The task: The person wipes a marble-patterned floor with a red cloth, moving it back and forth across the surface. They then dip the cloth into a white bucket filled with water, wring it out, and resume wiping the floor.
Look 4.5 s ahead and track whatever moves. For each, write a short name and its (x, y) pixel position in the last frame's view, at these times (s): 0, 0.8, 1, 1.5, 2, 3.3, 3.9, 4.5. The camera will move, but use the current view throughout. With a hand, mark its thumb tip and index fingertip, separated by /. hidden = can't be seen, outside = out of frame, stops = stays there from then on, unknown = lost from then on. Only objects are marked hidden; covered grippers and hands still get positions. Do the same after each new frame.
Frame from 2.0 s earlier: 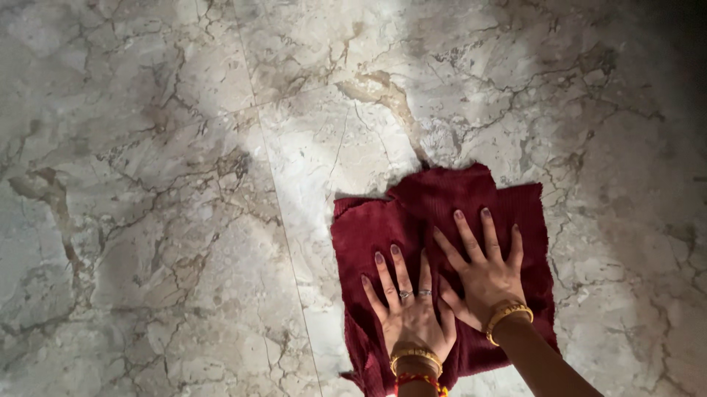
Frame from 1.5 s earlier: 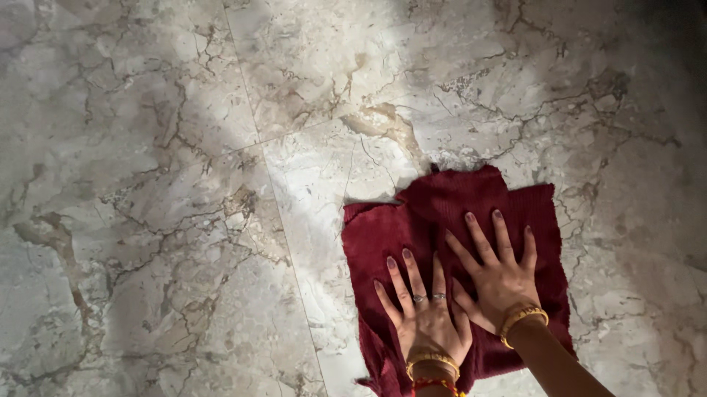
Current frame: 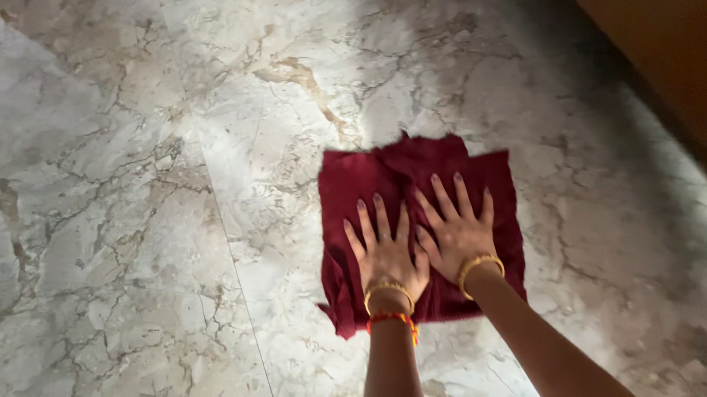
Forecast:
dark red cloth: (420, 234) (421, 262) (415, 240) (407, 188) (381, 136) (465, 307) (489, 220) (494, 205)
left hand: (420, 252)/(402, 204) (422, 278)/(405, 232) (419, 255)/(398, 213) (408, 192)/(388, 156) (381, 140)/(362, 109) (473, 318)/(450, 267) (492, 225)/(478, 181) (493, 212)/(482, 168)
right hand: (420, 232)/(418, 190) (423, 257)/(420, 217) (418, 237)/(413, 199) (412, 179)/(408, 144) (385, 129)/(383, 101) (481, 307)/(489, 259) (501, 220)/(514, 180) (499, 201)/(512, 162)

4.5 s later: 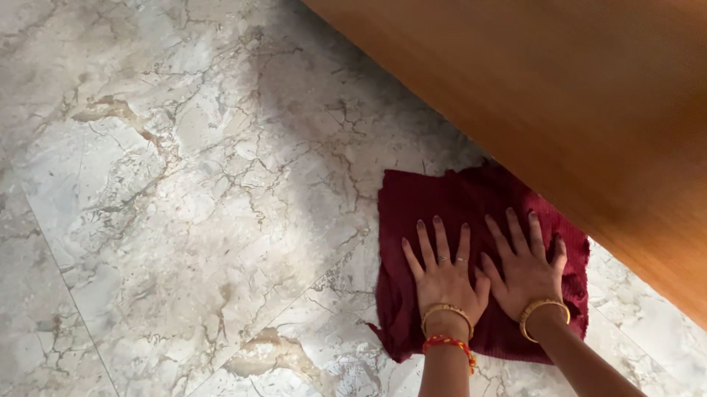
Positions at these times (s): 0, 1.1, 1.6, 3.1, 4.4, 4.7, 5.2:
dark red cloth: (482, 265) (477, 253) (514, 245) (506, 280) (444, 312) (447, 304) outside
left hand: (483, 274)/(463, 226) (488, 255)/(467, 201) (515, 244)/(498, 198) (488, 272)/(492, 229) (426, 311)/(419, 261) (430, 306)/(421, 256) outside/(379, 360)
right hand: (484, 258)/(491, 216) (499, 249)/(503, 235) (521, 241)/(542, 201) (500, 274)/(536, 242) (439, 305)/(455, 252) (443, 301)/(451, 246) outside/(436, 342)

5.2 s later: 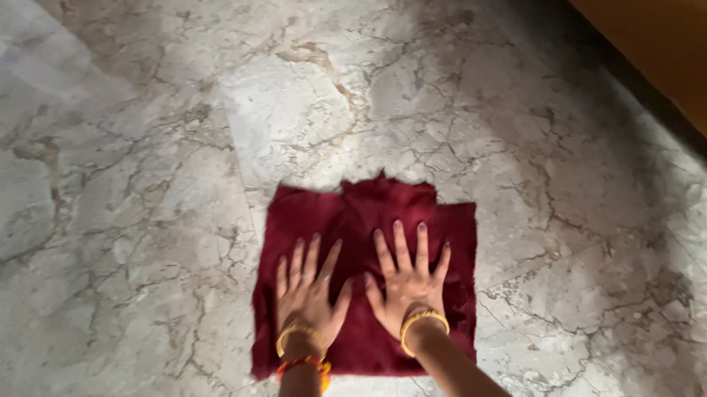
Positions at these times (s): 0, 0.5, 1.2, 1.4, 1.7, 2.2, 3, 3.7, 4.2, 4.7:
dark red cloth: (367, 280) (314, 283) (310, 271) (308, 268) (304, 255) (309, 243) (296, 228) (280, 210) (274, 241) (253, 289)
left hand: (350, 282)/(335, 239) (302, 290)/(281, 251) (301, 287)/(280, 248) (306, 282)/(288, 248) (298, 258)/(277, 226) (298, 246)/(283, 220) (293, 234)/(275, 207) (275, 218)/(258, 190) (263, 247)/(252, 217) (240, 300)/(225, 265)
right hand: (366, 274)/(378, 227) (310, 282)/(316, 236) (309, 276)/(304, 231) (296, 269)/(285, 223) (303, 257)/(298, 211) (312, 244)/(306, 205) (288, 228)/(285, 189) (275, 208)/(271, 159) (266, 245)/(262, 203) (249, 292)/(243, 253)

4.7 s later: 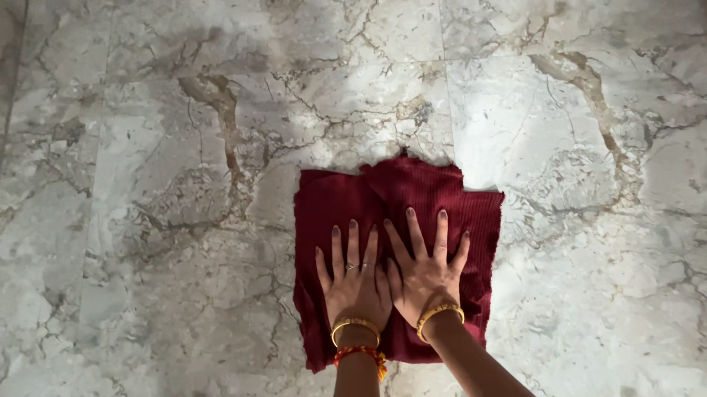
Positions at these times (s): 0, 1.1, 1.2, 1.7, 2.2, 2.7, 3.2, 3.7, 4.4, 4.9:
dark red cloth: (395, 265) (381, 211) (379, 208) (373, 179) (360, 137) (337, 177) (315, 284) (273, 219) (245, 164) (232, 270)
left hand: (379, 271)/(371, 229) (369, 220)/(355, 183) (366, 216)/(353, 180) (358, 185)/(347, 151) (345, 141)/(337, 107) (324, 182)/(317, 144) (301, 286)/(291, 250) (258, 221)/(248, 188) (231, 168)/(218, 141) (218, 284)/(196, 250)
right hand: (390, 266)/(390, 220) (377, 215)/(374, 169) (374, 209)/(372, 164) (371, 179)/(370, 140) (355, 132)/(355, 93) (332, 179)/(336, 138) (312, 286)/(312, 244) (271, 220)/(265, 183) (241, 163)/(234, 128) (237, 274)/(227, 234)

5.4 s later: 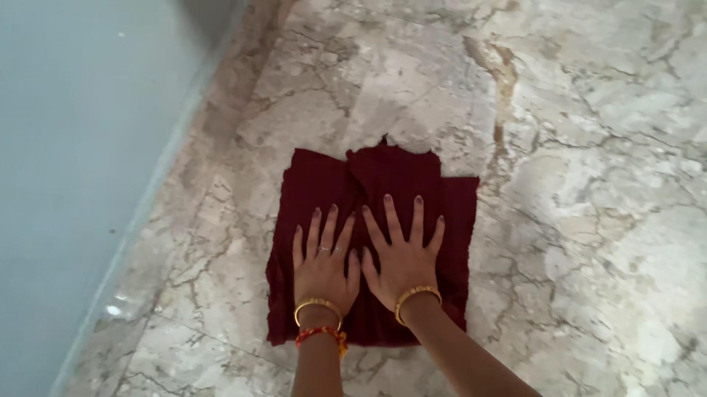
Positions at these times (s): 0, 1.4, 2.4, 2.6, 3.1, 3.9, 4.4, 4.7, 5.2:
dark red cloth: (373, 248) (321, 219) (321, 280) (321, 284) (322, 278) (371, 222) (365, 215) (339, 246) (316, 248)
left hand: (354, 251)/(350, 215) (301, 225)/(285, 191) (312, 292)/(291, 256) (314, 295)/(292, 260) (313, 292)/(290, 257) (361, 226)/(345, 191) (350, 220)/(346, 182) (321, 252)/(316, 212) (295, 265)/(289, 226)
right hand: (366, 252)/(367, 209) (314, 223)/(302, 189) (326, 289)/(313, 254) (324, 291)/(313, 257) (326, 287)/(312, 251) (372, 226)/(367, 191) (364, 225)/(368, 186) (339, 253)/(342, 208) (306, 256)/(302, 210)

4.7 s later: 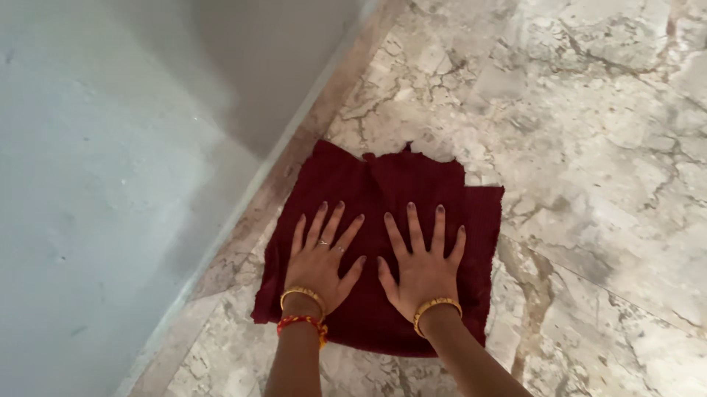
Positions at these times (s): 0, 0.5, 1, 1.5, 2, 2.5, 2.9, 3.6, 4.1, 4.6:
dark red cloth: (382, 254) (359, 255) (347, 264) (325, 285) (307, 298) (292, 288) (284, 269) (298, 264) (254, 343) (206, 321)
left hand: (362, 258)/(360, 215) (336, 270)/(331, 228) (327, 273)/(318, 232) (305, 295)/(287, 255) (293, 308)/(268, 271) (275, 301)/(250, 265) (268, 281)/(243, 251) (283, 278)/(259, 248) (243, 361)/(209, 336) (192, 335)/(159, 317)
right hand: (382, 261)/(389, 213) (348, 262)/(347, 213) (339, 269)/(336, 222) (313, 292)/(301, 245) (301, 304)/(287, 263) (286, 296)/(273, 256) (276, 272)/(263, 237) (294, 268)/(278, 237) (250, 350)/(224, 317) (203, 324)/(180, 299)

